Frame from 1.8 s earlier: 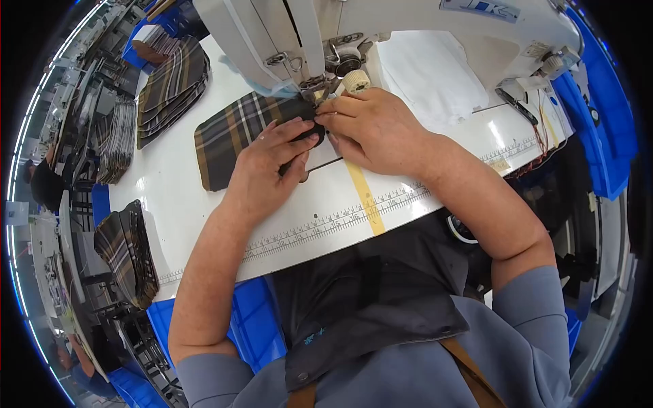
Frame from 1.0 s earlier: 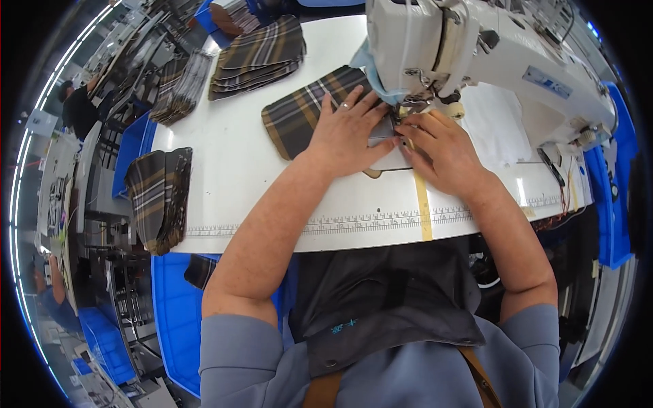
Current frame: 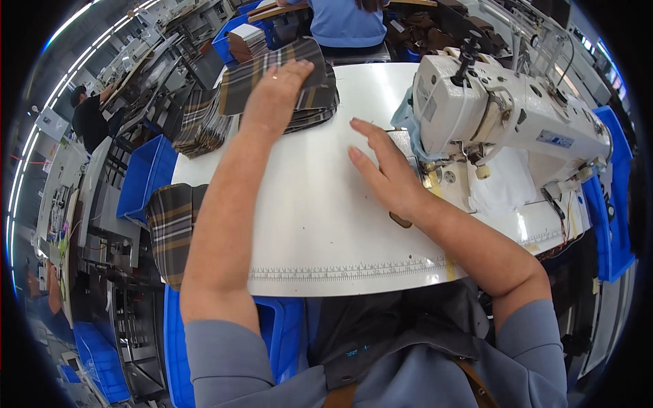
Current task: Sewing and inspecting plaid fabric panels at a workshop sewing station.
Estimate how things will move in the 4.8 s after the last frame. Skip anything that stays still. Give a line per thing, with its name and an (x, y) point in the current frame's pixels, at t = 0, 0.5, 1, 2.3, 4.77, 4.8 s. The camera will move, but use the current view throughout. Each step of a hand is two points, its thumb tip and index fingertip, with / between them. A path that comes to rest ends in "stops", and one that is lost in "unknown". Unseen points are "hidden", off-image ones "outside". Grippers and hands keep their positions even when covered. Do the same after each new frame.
single plaid fabric panel: (271, 80) (293, 96) hidden hidden hidden hidden
stack of plaid fabric panels: (304, 104) (293, 110) (281, 106) (312, 202) (349, 215) (355, 216)
left hand: (300, 89)/(311, 63) (263, 100)/(238, 109) (254, 110)/(241, 99) (294, 217)/(263, 188) (333, 232)/(297, 186) (341, 234)/(299, 187)
right hand: (353, 154)/(357, 126) (312, 93)/(348, 81) (313, 96)/(316, 82) (359, 219)/(353, 183) (392, 237)/(407, 179) (389, 232)/(410, 175)

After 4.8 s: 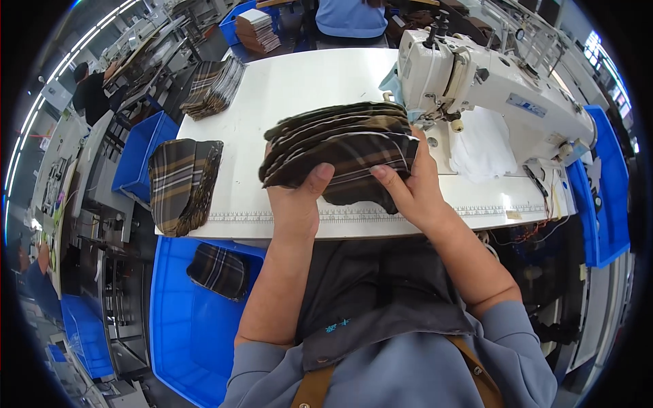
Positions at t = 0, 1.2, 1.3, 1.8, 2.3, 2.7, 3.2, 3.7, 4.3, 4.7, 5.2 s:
stack of plaid fabric panels: (340, 153) (311, 152) (318, 148) (342, 179) (337, 172) (342, 188) (340, 200) (339, 194) (353, 202) (341, 194) (343, 196)
left hand: (327, 163)/(293, 129) (275, 155)/(263, 128) (274, 158)/(245, 134) (311, 184)/(274, 156) (324, 185)/(301, 167) (321, 210)/(300, 173) (306, 204)/(292, 180) (297, 196)/(285, 176) (266, 167)/(296, 169) (254, 164)/(287, 167) (266, 154)/(278, 182)
right hand: (370, 171)/(389, 125) (350, 180)/(355, 150) (364, 171)/(366, 148) (373, 176)/(386, 137) (368, 174)/(376, 153) (372, 189)/(365, 160) (389, 144)/(371, 156) (395, 137)/(380, 146) (405, 133)/(397, 156) (401, 132)/(388, 148) (399, 138)/(388, 154)

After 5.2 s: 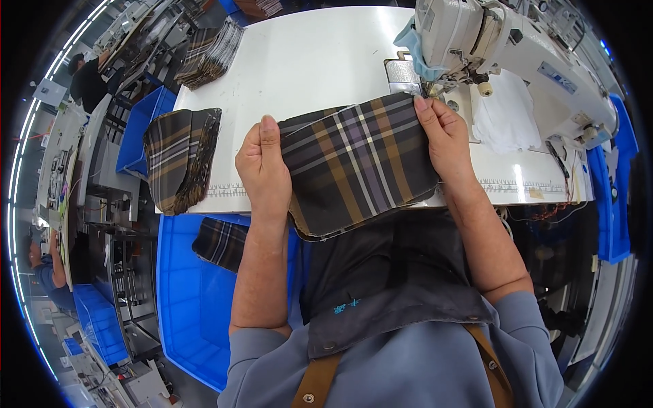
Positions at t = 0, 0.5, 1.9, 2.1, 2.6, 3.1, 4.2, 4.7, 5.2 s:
stack of plaid fabric panels: (355, 163) (353, 167) (348, 147) (321, 116) (331, 168) (324, 145) (338, 99) (338, 108) (349, 114)
left hand: (265, 118)/(280, 149) (249, 127)/(273, 138) (283, 141)/(291, 123) (275, 136)/(259, 113) (293, 169)/(287, 147) (312, 178)/(293, 147) (335, 140)/(304, 111) (303, 132)/(277, 97) (382, 124)/(331, 30)
right hand: (417, 99)/(405, 116) (420, 102)/(407, 111) (407, 82)/(393, 100) (381, 102)/(374, 87) (367, 154)/(353, 123) (368, 150)/(361, 121) (352, 141)/(376, 91) (351, 134)/(375, 84) (341, 144)/(366, 102)

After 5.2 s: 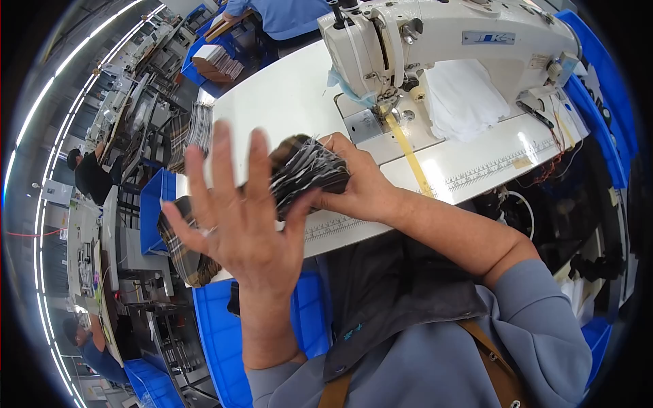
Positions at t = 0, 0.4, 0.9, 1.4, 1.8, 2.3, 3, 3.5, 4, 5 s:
stack of plaid fabric panels: (301, 173) (299, 168) (291, 180) (152, 149) (167, 140) (179, 143) hidden hidden hidden hidden
white lining sheet: (464, 100) (464, 100) (464, 100) (464, 100) (464, 100) (464, 100) (464, 100) (452, 97) (449, 98) (460, 97)
left hand: (311, 185)/(234, 138) (324, 178)/(268, 103) (266, 190)/(272, 178) (139, 158)/(144, 152) (152, 142)/(162, 142) (169, 132)/(155, 130) (287, 171)/(281, 150) (374, 222)/(367, 194) (392, 210)/(387, 187) (442, 105)/(446, 98)
right hand: (304, 200)/(314, 154) (304, 193)/(313, 151) (298, 153)/(301, 144) (281, 190)/(284, 178) (289, 212)/(286, 198) (287, 210)/(287, 201) (304, 214)/(303, 205) (458, 113)/(459, 105) (469, 100)/(467, 98) (472, 116)/(471, 109)

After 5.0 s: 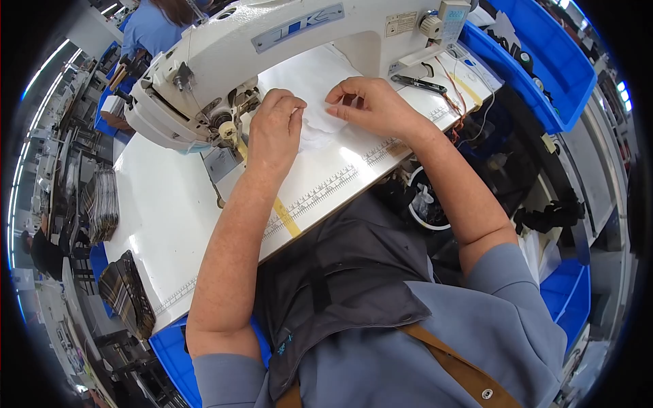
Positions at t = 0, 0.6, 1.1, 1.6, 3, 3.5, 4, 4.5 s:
thick stack of lined plaid panels: (101, 205) (101, 205) (101, 205) (101, 205) (101, 205) (99, 201) (96, 197) (154, 249)
white lining sheet: (314, 97) (326, 102) (317, 108) (321, 98) (198, 208) stops
left hand: (297, 111)/(301, 102) (328, 121)/(324, 119) (311, 107)/(307, 113) (293, 133)/(295, 126) (127, 267)/(124, 264) (124, 210)/(97, 191) (111, 221)/(86, 206) (183, 321)/(110, 266)
right hand: (332, 112)/(333, 104) (356, 125)/(351, 102) (345, 129)/(345, 113) (345, 125)/(347, 106) (216, 169)/(220, 157) (210, 203)/(196, 194) (206, 207)/(193, 199) (223, 265)/(186, 177)

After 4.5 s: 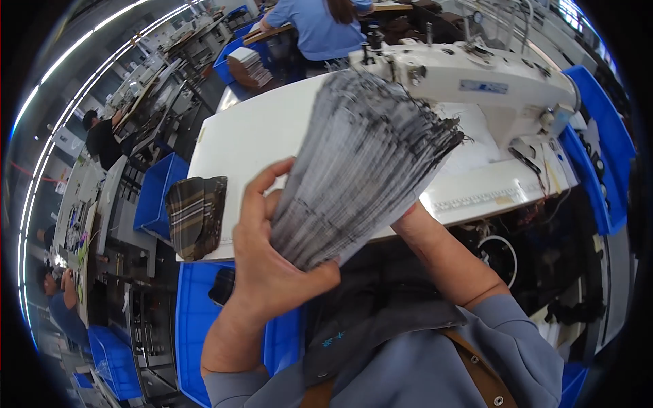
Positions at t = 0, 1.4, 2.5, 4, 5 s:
thick stack of lined plaid panels: (357, 168) (491, 272) stops
left hand: (326, 244)/(281, 158) (471, 294)/(467, 250) (472, 283)/(466, 265) (460, 271)/(467, 263) (474, 292)/(468, 273)
right hand: (406, 210)/(361, 142) (494, 246)/(471, 239) (490, 258)/(470, 252) stops

